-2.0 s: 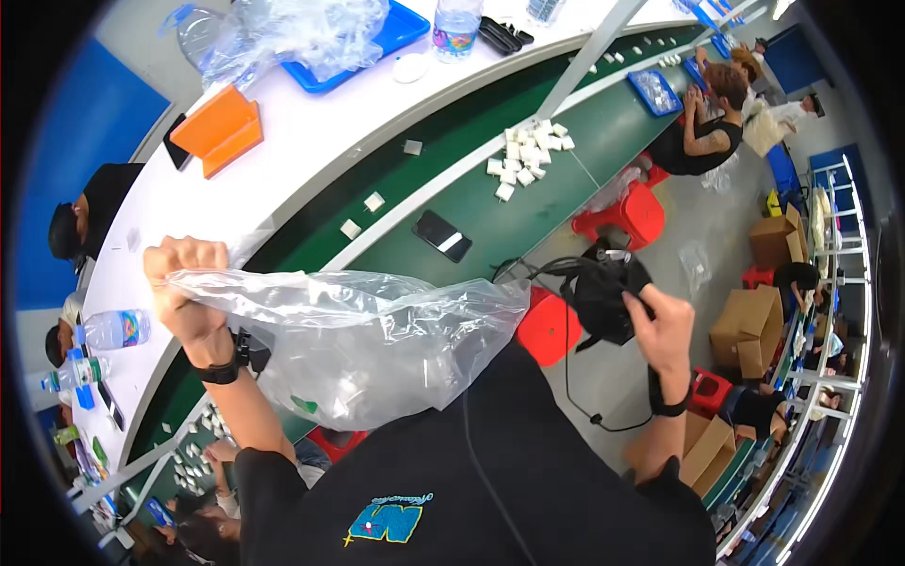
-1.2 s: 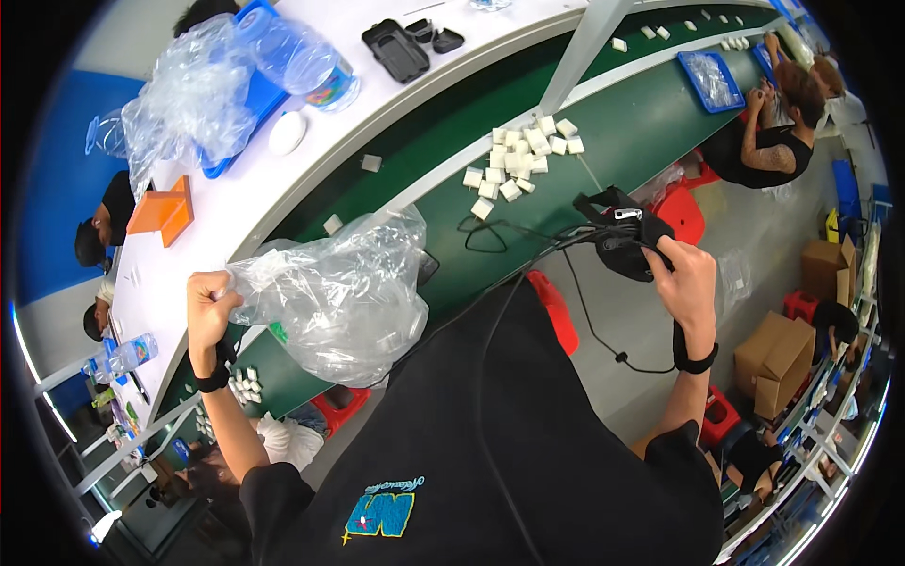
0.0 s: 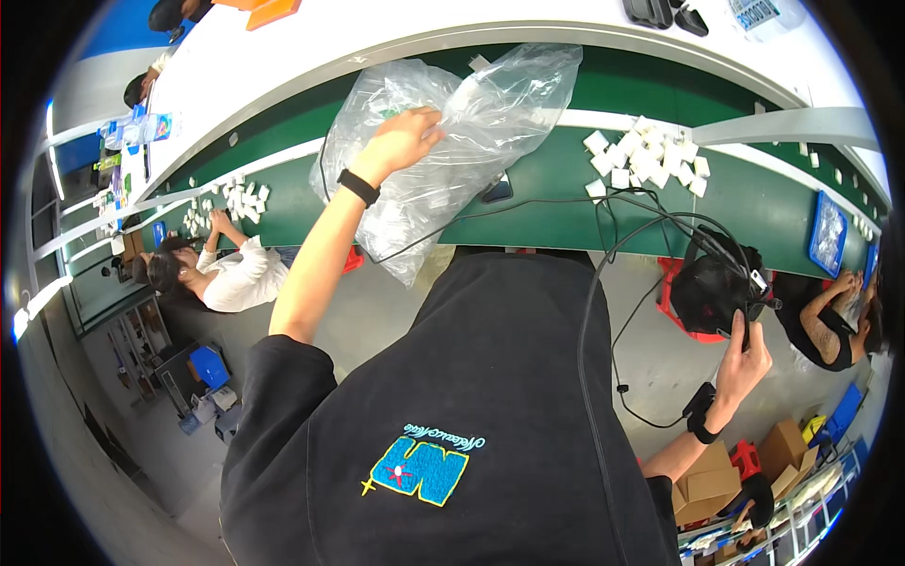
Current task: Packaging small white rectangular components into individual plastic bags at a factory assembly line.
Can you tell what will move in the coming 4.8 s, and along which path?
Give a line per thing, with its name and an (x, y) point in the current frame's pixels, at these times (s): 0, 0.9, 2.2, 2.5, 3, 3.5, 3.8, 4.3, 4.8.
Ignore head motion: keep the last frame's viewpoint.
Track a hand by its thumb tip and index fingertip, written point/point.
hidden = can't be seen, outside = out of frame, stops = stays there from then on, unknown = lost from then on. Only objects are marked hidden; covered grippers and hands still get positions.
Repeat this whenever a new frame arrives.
black pouch with cables: (714, 290) (709, 268) (675, 294) (699, 308) (764, 304) (792, 265) (775, 261) (776, 263) (780, 224)
left hand: (445, 132)/(439, 119) (292, 237)/(286, 237) (385, 334)/(390, 332) (406, 319)/(401, 316) (408, 296)/(399, 261) (473, 242)/(469, 170) (366, 336)/(346, 311) (399, 356)/(399, 345) (466, 402)/(488, 384)
right hand: (742, 313)/(742, 334) (736, 288)/(740, 282) (709, 318)/(709, 341) (724, 323)/(725, 348) (783, 323)/(779, 342) (814, 282)/(813, 293) (801, 272)/(806, 276) (800, 260)/(801, 270) (792, 235)/(791, 251)

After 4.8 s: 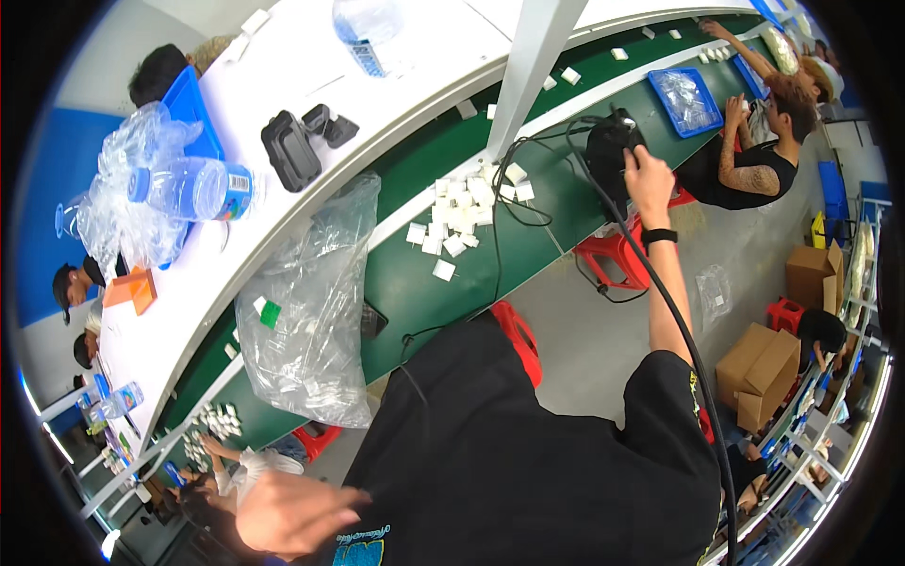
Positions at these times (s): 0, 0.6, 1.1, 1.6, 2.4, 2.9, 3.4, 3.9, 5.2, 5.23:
large clear plastic bag: (308, 318) (308, 318) (308, 318) (308, 318) (308, 318) (308, 318) (308, 318) (308, 318) (291, 322) (289, 328)
black pouch with cables: (614, 153) (591, 190) stops
red plastic stool: (519, 342) (519, 342) (519, 342) (519, 342) (519, 342) (519, 353) (488, 344) (449, 332) stops
left hand: (351, 511)/(360, 496) (426, 300)/(428, 315) (281, 385)/(274, 398) (296, 416)/(307, 404) (414, 403)/(418, 403) (465, 363)/(462, 357) (441, 360)/(441, 350) (443, 356)/(442, 344) (322, 406)/(315, 416) (318, 410)/(312, 420)
right hand: (629, 153)/(639, 165) (568, 232)/(576, 232) (570, 262)/(573, 260) (551, 287)/(552, 287) (546, 306)/(546, 310) (519, 340)/(523, 343) (559, 301)/(557, 302) (584, 265)/(578, 266) (311, 228)/(316, 221) (297, 238)/(304, 236)

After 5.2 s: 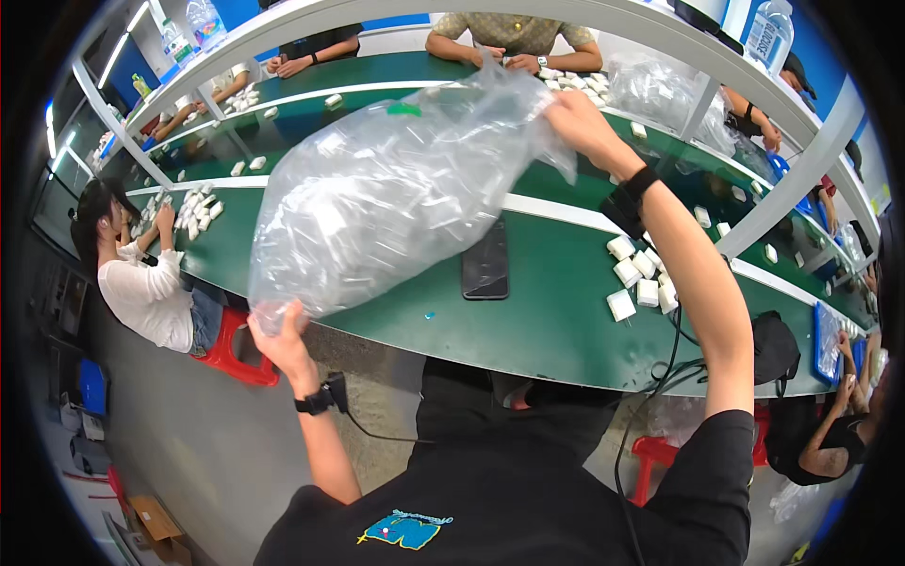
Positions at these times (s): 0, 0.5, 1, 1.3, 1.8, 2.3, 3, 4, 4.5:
large clear plastic bag: (389, 195) (346, 206) (379, 221) (349, 212) (329, 221) (318, 231) (330, 228) (353, 222) (349, 221)
white rectangular component: (703, 216) (703, 216) (703, 216) (703, 216) (652, 211) (597, 207) (599, 286) stops
white rectangular component: (771, 253) (771, 253) (771, 253) (771, 253) (771, 253) (771, 253) (682, 215) hidden hidden
left hand: (291, 300)/(270, 301) (234, 274)/(224, 268) (437, 352)/(373, 286) (455, 301)/(393, 242) (309, 293)/(303, 282) (284, 311)/(284, 298) (297, 303)/(289, 285) (427, 365)/(342, 299) (435, 330)/(425, 310)
right hand: (544, 111)/(542, 125) (397, 263)/(395, 259) (497, 210)/(521, 200) (402, 232)/(426, 186) (563, 179)/(574, 161) (596, 221)/(596, 207) (677, 228)/(684, 210) (553, 337)/(556, 294) (462, 275)/(465, 284)

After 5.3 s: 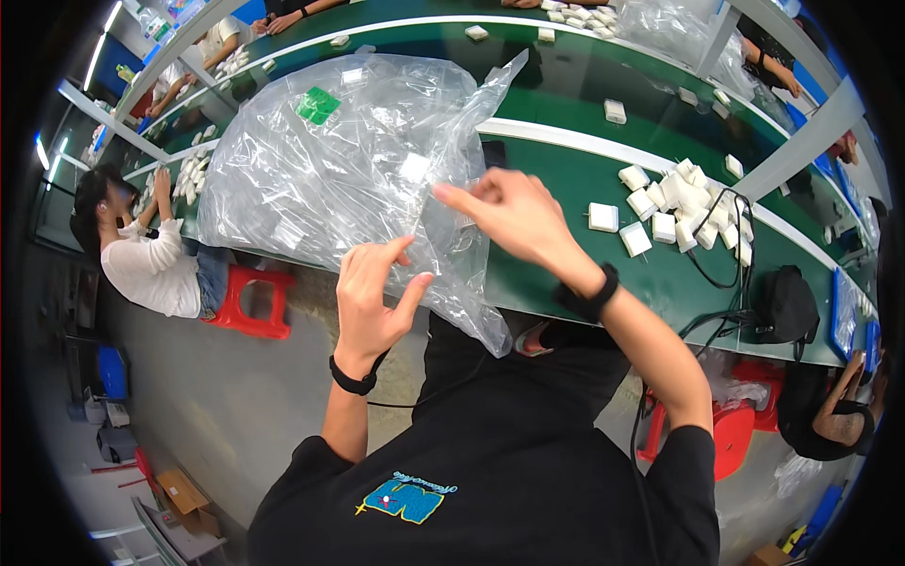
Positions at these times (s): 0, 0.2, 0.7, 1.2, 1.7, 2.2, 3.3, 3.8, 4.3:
large clear plastic bag: (353, 177) (361, 174) (376, 175) (369, 167) (370, 163) (364, 165) (367, 164) (361, 166) (355, 162)
left hand: (420, 273)/(412, 249) (403, 275)/(398, 260) (469, 204)/(457, 184) (501, 188)/(478, 181) (482, 170)/(463, 180) (474, 169)/(458, 193) (478, 174)/(454, 188) (461, 168)/(443, 180) (437, 159)/(421, 176)
right hand: (448, 194)/(482, 213) (479, 174)/(489, 191) (507, 175)/(512, 178) (510, 185)/(486, 175) (500, 175)/(492, 175) (477, 180)/(491, 190) (492, 156)/(507, 160) (472, 166)/(485, 163) (492, 141)/(501, 160)

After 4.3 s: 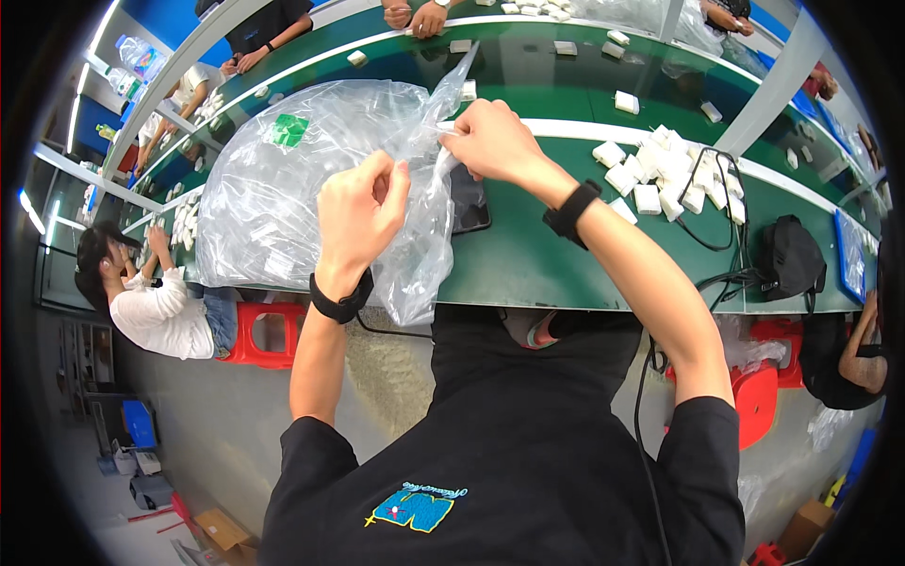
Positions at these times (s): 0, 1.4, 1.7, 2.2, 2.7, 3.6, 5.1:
large clear plastic bag: (328, 187) (332, 189) (330, 192) (335, 178) (347, 164) (340, 163) (332, 197)
left hand: (404, 170)/(391, 189) (421, 224)/(432, 187) (426, 229)/(431, 215) (410, 243)/(405, 239) (424, 281)/(392, 265) (400, 238)/(386, 230) (370, 158)/(342, 184)
right hand: (458, 143)/(471, 160) (458, 226)/(468, 216) (461, 227)/(463, 219) (460, 250)/(458, 243) (450, 271)/(461, 260) (448, 217)/(481, 182) (478, 151)/(507, 166)

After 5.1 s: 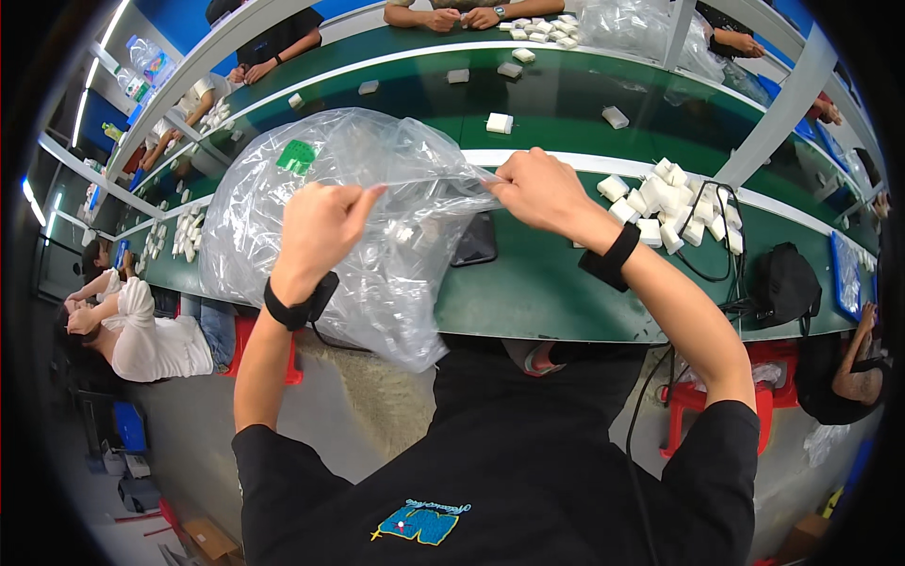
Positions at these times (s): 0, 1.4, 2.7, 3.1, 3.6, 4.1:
large clear plastic bag: (339, 226) (352, 222) (354, 215) (361, 210) (358, 215) (374, 212)
white rectangular component: (499, 123) (499, 123) (499, 123) (499, 123) (431, 114) (632, 176)
left hand: (379, 189)/(350, 214) (400, 264)/(409, 237) (390, 272)/(370, 277) (406, 310)/(390, 311) (392, 311)/(383, 311) (399, 299)/(387, 297)
right hand: (486, 185)/(513, 200) (436, 260)/(446, 236) (454, 225)/(465, 225) (461, 126)/(462, 114) (438, 144)/(435, 135) (633, 200)/(623, 174)

